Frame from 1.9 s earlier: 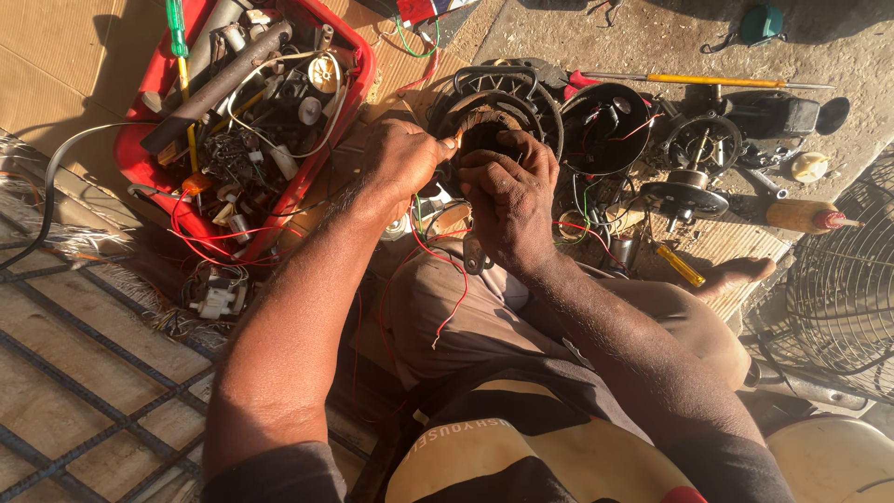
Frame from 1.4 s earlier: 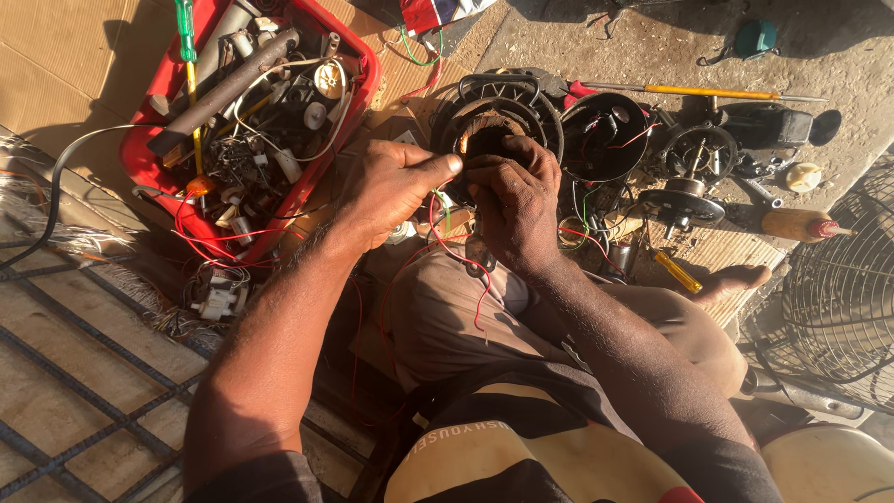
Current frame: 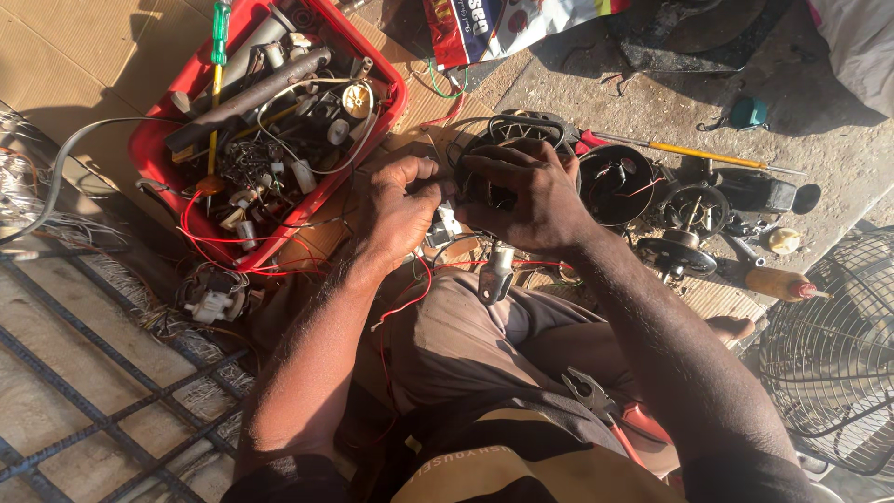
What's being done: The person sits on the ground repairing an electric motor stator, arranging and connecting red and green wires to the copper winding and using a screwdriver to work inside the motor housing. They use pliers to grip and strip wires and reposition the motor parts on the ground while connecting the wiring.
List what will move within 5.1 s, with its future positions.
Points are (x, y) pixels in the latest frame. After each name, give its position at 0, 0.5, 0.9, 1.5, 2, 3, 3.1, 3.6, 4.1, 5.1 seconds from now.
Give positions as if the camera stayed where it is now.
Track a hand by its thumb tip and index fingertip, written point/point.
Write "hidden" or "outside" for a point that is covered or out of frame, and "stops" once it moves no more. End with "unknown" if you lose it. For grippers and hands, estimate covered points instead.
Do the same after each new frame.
black motor housing with copper stator: (514, 175) (514, 179) (516, 178) (515, 181) (519, 184) (519, 188) (521, 188) (520, 188) (516, 199) (514, 185)
red and green lead wires: (423, 265) (428, 252) (431, 241) (439, 235) (443, 236) (452, 293) (454, 296) (456, 310) (454, 333) (456, 311)
left hand: (442, 178)/(441, 167) (438, 163)/(437, 152) (442, 153)/(442, 142) (450, 149)/(444, 141) (472, 160)/(469, 148) (475, 217)/(471, 203) (479, 219)/(475, 205) (483, 232)/(480, 221) (482, 266)/(480, 250) (483, 243)/(480, 229)
right hand: (471, 223)/(471, 166) (490, 165)/(484, 164) (466, 175)/(469, 159) (486, 202)/(488, 192) (605, 200)/(605, 184) (579, 292)/(579, 254) (587, 282)/(590, 252) (601, 267)/(601, 246) (621, 258)/(614, 250) (662, 244)/(660, 249)

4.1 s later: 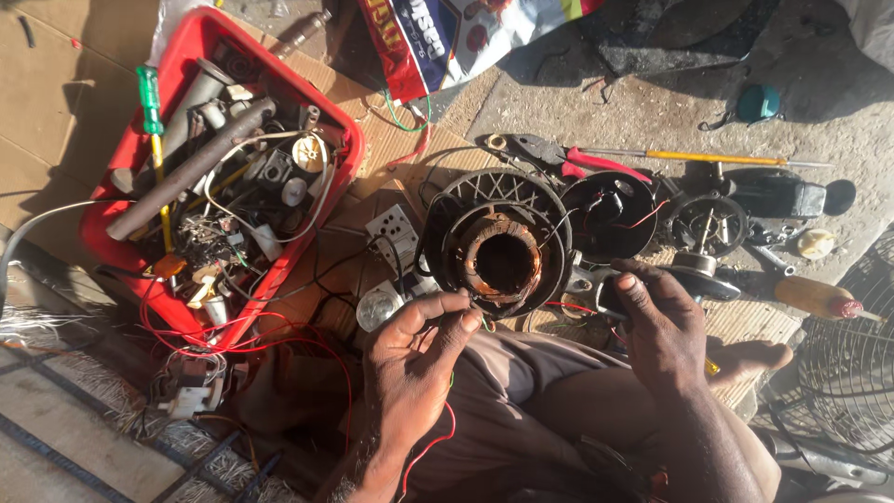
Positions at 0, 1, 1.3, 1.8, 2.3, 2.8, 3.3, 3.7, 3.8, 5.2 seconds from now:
short yellow-handled screwdriver: (710, 366) (710, 366) (710, 366) (704, 359) (751, 348) (709, 336) (641, 328) (640, 322) (635, 322) (626, 326)
red and green lead wires: (448, 405) (448, 378) (446, 387) (471, 372) (477, 346) (497, 341) (504, 334) (506, 333) (505, 330) (498, 328)
left hand: (470, 324)/(467, 303) (468, 297)/(463, 281) (474, 315)/(465, 288) (469, 286)/(469, 270) (476, 272)/(477, 258) (477, 277)/(477, 279) (475, 274)/(479, 275) (479, 267)/(480, 269) (479, 264)/(479, 266) (467, 259)/(469, 260)
right hand: (627, 281)/(618, 268) (671, 259)/(669, 263) (704, 329)/(698, 312) (683, 342)/(689, 318) (722, 303)/(701, 275) (654, 330)/(654, 305) (560, 289)/(569, 277) (555, 270)/(572, 266) (548, 268)/(567, 265) (538, 270)/(553, 271)

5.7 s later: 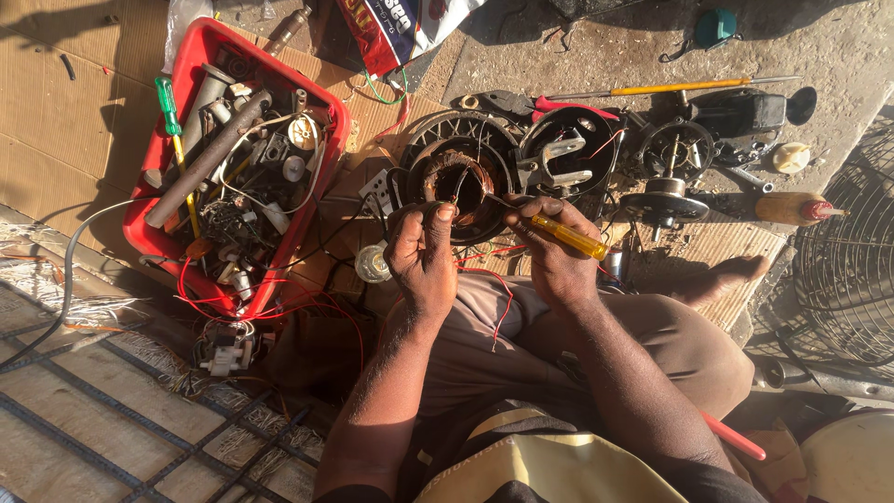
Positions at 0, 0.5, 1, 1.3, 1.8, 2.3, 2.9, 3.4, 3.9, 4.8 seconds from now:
short yellow-handled screwdriver: (556, 229) (554, 231) (549, 225) (548, 224) (544, 226) (538, 230) (545, 238) (555, 225) stops
left hand: (446, 212)/(452, 214) (442, 211)/(450, 214) (431, 207)/(440, 207) (429, 206)/(438, 206) (427, 205)/(436, 205) (425, 203)/(436, 201) (428, 203)/(437, 201) (433, 202)/(443, 202) stops
right hand: (513, 221)/(522, 219) (516, 221)/(522, 217) (507, 216)/(517, 209) (506, 215)/(514, 208) (507, 215)/(512, 212) (498, 227)/(501, 222) (501, 234)/(509, 229) (503, 220)/(518, 217) stops

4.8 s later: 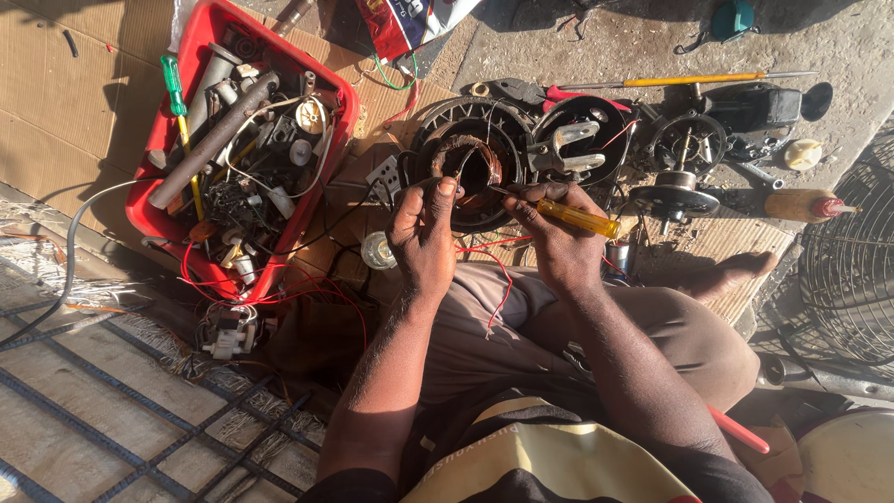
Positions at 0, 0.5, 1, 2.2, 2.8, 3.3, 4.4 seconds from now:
short yellow-handled screwdriver: (564, 212) (566, 210) (566, 211) (569, 244) (566, 241) (568, 240) (580, 234)
red and green lead wires: (483, 251) (484, 252) (485, 252) (480, 281) (480, 280) (483, 276) (487, 274)
left hand: (445, 187)/(453, 188) (448, 187)/(455, 187) (448, 187)/(454, 187) (444, 217)/(454, 219) (442, 215)/(453, 217) (446, 209)/(455, 211) (455, 208)/(462, 211)
right hand: (512, 205)/(529, 205) (516, 204)/(532, 206) (515, 202)/(531, 202) (521, 230)/(531, 227) (518, 225)/(529, 225) (514, 231)/(527, 229) (527, 228)/(544, 225)

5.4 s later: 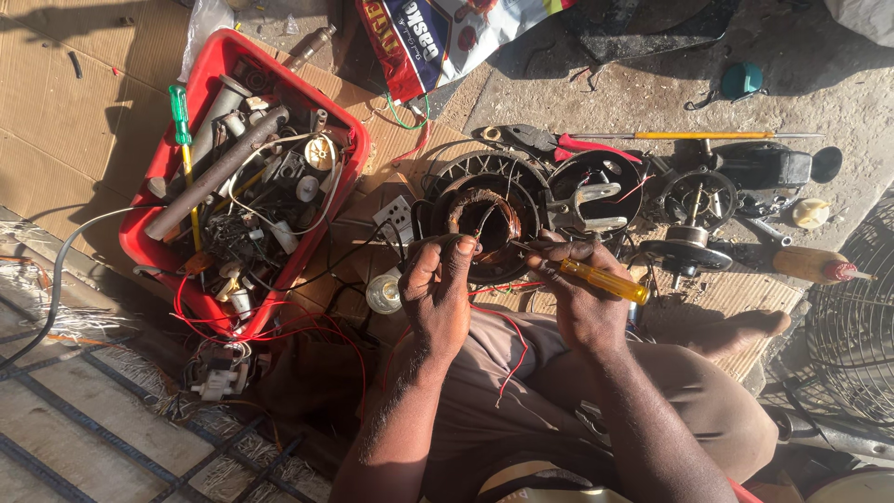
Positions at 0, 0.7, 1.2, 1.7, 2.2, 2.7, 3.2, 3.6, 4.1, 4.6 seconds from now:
short yellow-handled screwdriver: (590, 274) (587, 280) (584, 283) (579, 279) (573, 274) (577, 270) (583, 274) (577, 282) (630, 300) (544, 294)
red and green lead wires: (497, 314) (498, 317) (496, 320) (500, 311) (494, 302) (493, 300) (492, 311) (488, 316) (481, 333) (493, 333)
left hand: (465, 245)/(474, 249) (466, 249)/(475, 253) (464, 251)/(473, 255) (464, 241)/(471, 245) (459, 232)/(466, 236) (457, 231)/(465, 235) (458, 239)/(465, 244) (454, 248)/(463, 251) (472, 259)/(472, 252) (478, 274)/(482, 265)
right hand: (537, 268)/(552, 264) (535, 275)/(548, 272) (533, 277)/(546, 275) (532, 264)/(551, 264) (527, 255)/(541, 254) (525, 254)/(536, 254) (529, 260)/(541, 258) (523, 271)/(534, 269) (579, 301)/(577, 294) (569, 305)/(564, 295)

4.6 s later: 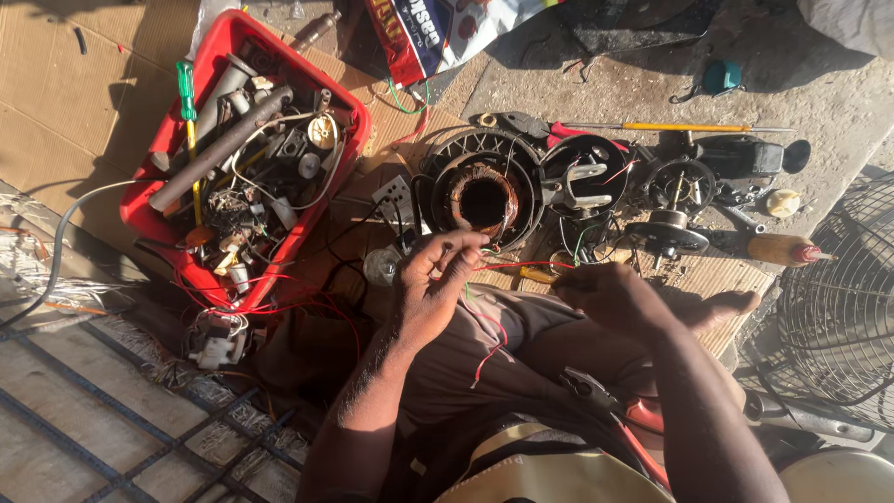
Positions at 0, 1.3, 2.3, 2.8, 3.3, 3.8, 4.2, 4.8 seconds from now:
short yellow-handled screwdriver: (534, 274) (518, 287) stops
red and green lead wires: (485, 310) (516, 302) (497, 265) (498, 271) (515, 263) (527, 280) (506, 281) (513, 258)
left hand: (472, 253)/(476, 246) (463, 250)/(493, 222) (470, 234)/(491, 206) (465, 235)/(491, 198) (480, 228)/(496, 196) (463, 233)/(478, 200) (446, 235)/(461, 202) (471, 232)/(487, 192)
right hand: (557, 289)/(553, 280) (524, 218)/(512, 219) (543, 205)/(527, 214) (501, 218)/(499, 198) (494, 219)/(498, 200) (486, 225)/(483, 206) (478, 223)/(473, 207) (520, 228)/(520, 209)

